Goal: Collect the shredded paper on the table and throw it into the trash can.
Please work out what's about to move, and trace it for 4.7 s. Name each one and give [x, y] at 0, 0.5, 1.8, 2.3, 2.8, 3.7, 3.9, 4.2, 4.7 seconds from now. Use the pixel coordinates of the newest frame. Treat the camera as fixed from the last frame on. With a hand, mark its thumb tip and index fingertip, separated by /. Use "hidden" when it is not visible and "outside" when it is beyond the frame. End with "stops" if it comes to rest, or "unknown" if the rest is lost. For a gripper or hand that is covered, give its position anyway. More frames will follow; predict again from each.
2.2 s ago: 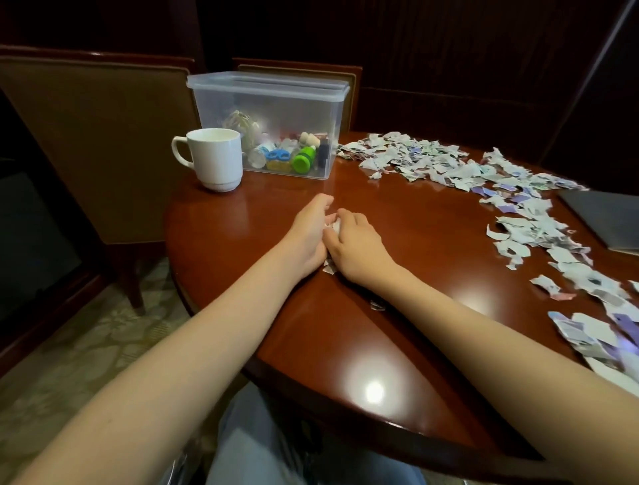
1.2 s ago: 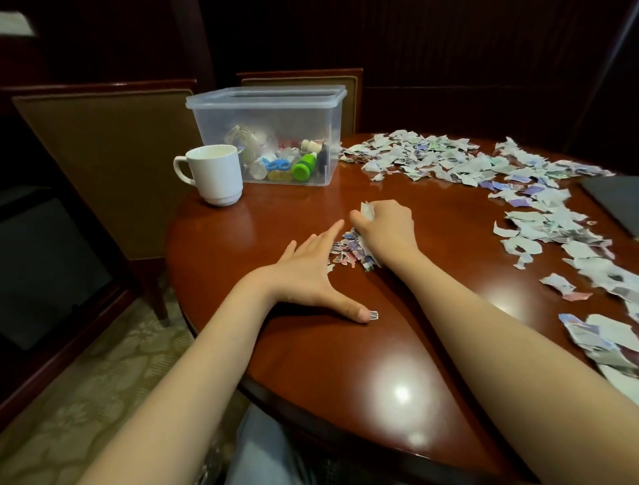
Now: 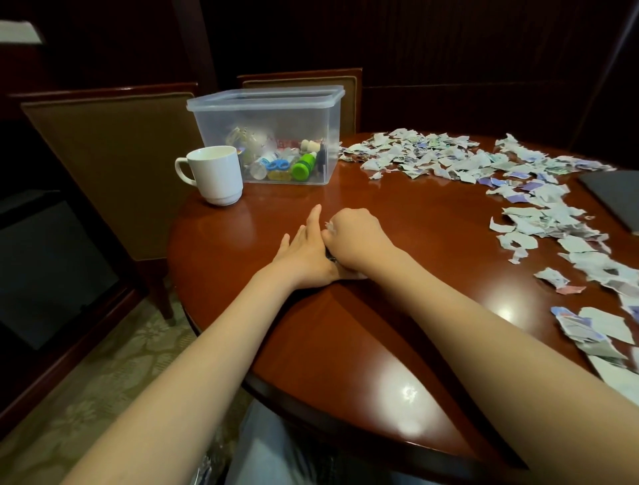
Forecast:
bunch of shredded paper: [332, 246] [329, 252] [337, 224] [352, 191] [213, 192] [69, 332] [76, 375] [89, 417] [117, 455]
left hand: [368, 274]/[318, 202] [378, 276]/[331, 189] [356, 250]/[335, 190] [337, 180]/[355, 166] [199, 179]/[221, 178] [51, 334]/[69, 330] [56, 376]/[75, 370] [68, 421]/[82, 410] [91, 466]/[103, 449]
right hand: [328, 225]/[340, 243] [328, 235]/[320, 247] [328, 206]/[327, 221] [333, 227]/[346, 199] [208, 164]/[202, 188] [55, 337]/[46, 362] [56, 374]/[52, 402] [68, 413]/[66, 432] [85, 463]/[98, 463]

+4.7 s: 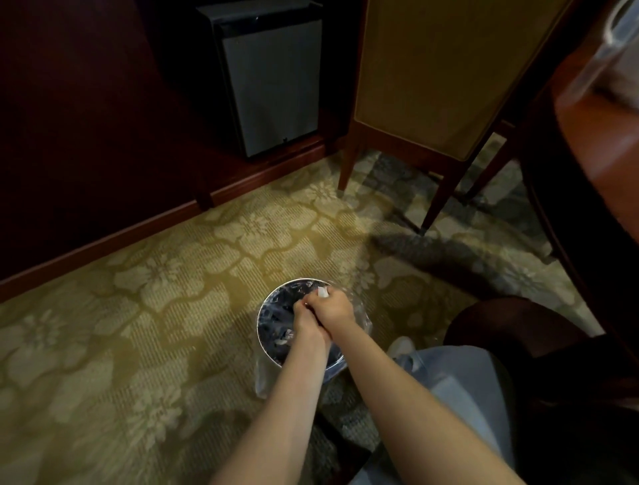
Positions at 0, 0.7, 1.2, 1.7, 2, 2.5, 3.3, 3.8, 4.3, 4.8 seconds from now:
bunch of shredded paper: [316, 298] [316, 321] [312, 325] [316, 344] [316, 344] [316, 344] hidden hidden hidden hidden
left hand: [308, 299]/[326, 296] [298, 309]/[318, 303] [295, 310]/[311, 300] [288, 296]/[303, 289] [295, 263]/[307, 249] [373, 173]/[383, 143] outside outside unknown
right hand: [307, 295]/[311, 299] [308, 302]/[314, 310] [315, 302]/[313, 307] [336, 287]/[325, 297] [359, 251]/[334, 260] [480, 166]/[439, 160] outside unknown

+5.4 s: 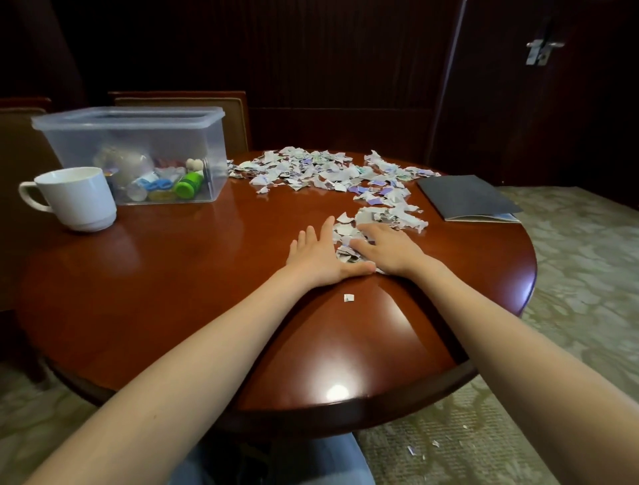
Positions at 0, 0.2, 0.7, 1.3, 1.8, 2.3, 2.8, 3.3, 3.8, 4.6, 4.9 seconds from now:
bunch of shredded paper: [351, 244] [339, 244] [333, 246] [311, 233] [307, 236] [302, 235] [313, 238] [303, 223] [282, 211] [266, 200] [258, 198]
left hand: [375, 264]/[332, 214] [363, 263]/[333, 210] [353, 270]/[322, 213] [328, 254]/[309, 202] [323, 250]/[312, 209] [315, 286]/[321, 216] [325, 260]/[311, 209] [298, 231]/[310, 207] [280, 195]/[293, 201] [268, 204]/[273, 196] [254, 195]/[264, 196]
right hand: [351, 239]/[356, 225] [339, 235]/[336, 227] [340, 218]/[342, 220] [336, 210]/[341, 198] [323, 279]/[312, 217] [297, 251]/[304, 209] [336, 269]/[326, 217] [301, 241]/[303, 207] [285, 198]/[277, 208] [275, 200]/[272, 195] [271, 198]/[276, 185]

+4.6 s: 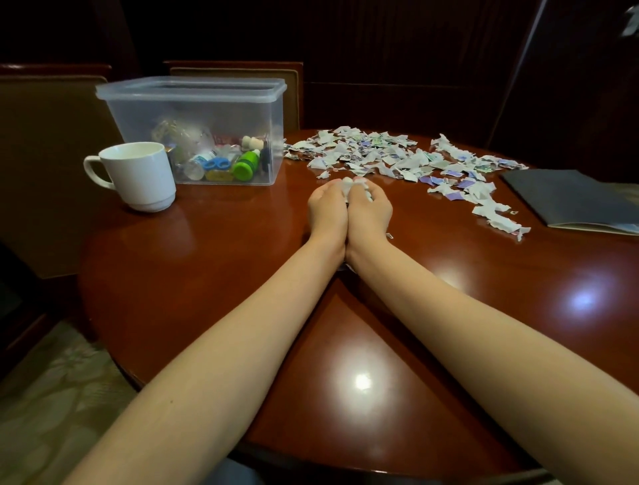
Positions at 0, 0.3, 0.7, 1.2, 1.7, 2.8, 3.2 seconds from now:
bunch of shredded paper: [351, 192] [343, 190] [320, 176] [172, 171] outside outside outside
left hand: [344, 194]/[348, 185] [329, 183]/[337, 184] [318, 170]/[328, 171] [206, 162]/[219, 157] outside/[12, 207] outside/[9, 478] outside
right hand: [352, 191]/[347, 183] [348, 189]/[353, 173] [327, 176]/[320, 165] [205, 167]/[195, 164] outside outside outside

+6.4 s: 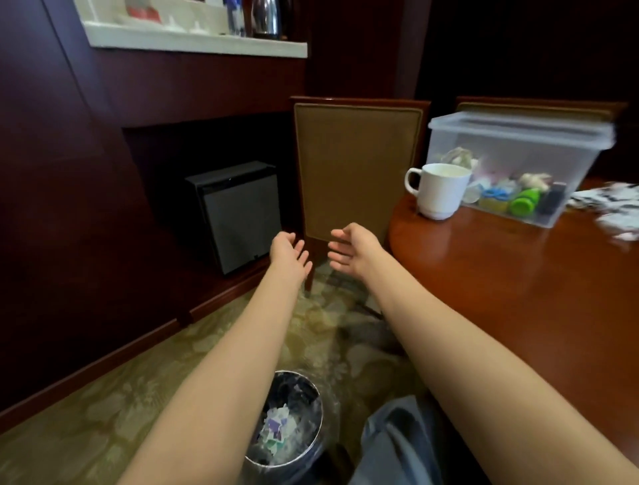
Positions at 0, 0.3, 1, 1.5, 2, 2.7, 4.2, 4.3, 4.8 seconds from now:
left hand: [297, 241]/[301, 238] [363, 216]/[368, 210] outside outside outside outside outside outside outside
right hand: [342, 232]/[330, 237] [424, 214]/[403, 213] outside outside outside outside outside outside outside

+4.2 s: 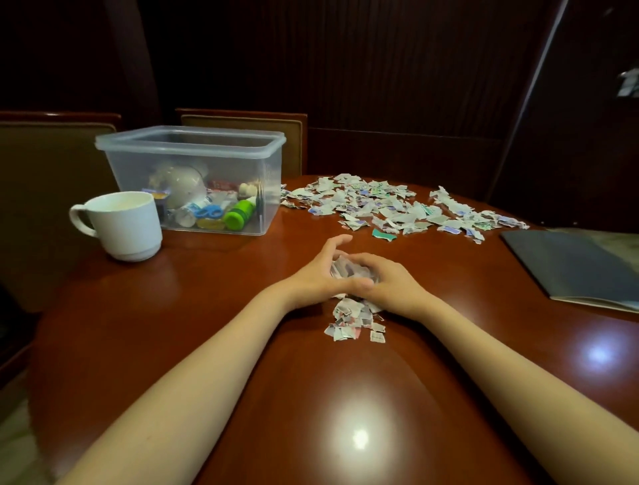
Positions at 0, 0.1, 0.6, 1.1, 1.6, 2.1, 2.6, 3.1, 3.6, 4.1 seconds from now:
bunch of shredded paper: [350, 273] [354, 288] [372, 298] [377, 297] [369, 300] [348, 300] [336, 297] [334, 297] [326, 305] [328, 309]
left hand: [372, 283]/[356, 237] [375, 310]/[361, 242] [394, 333]/[365, 227] [396, 320]/[381, 288] [388, 302]/[383, 275] [362, 323]/[365, 268] [349, 316]/[358, 272] [335, 303]/[347, 262] [308, 288]/[321, 253] [324, 334]/[330, 287]
right hand: [343, 284]/[341, 254] [349, 278]/[340, 261] [364, 247]/[372, 278] [391, 239]/[395, 273] [389, 245]/[393, 282] [359, 265]/[366, 270] [338, 274]/[342, 283] [339, 273]/[341, 274] [324, 283]/[340, 287] [324, 287]/[336, 287]

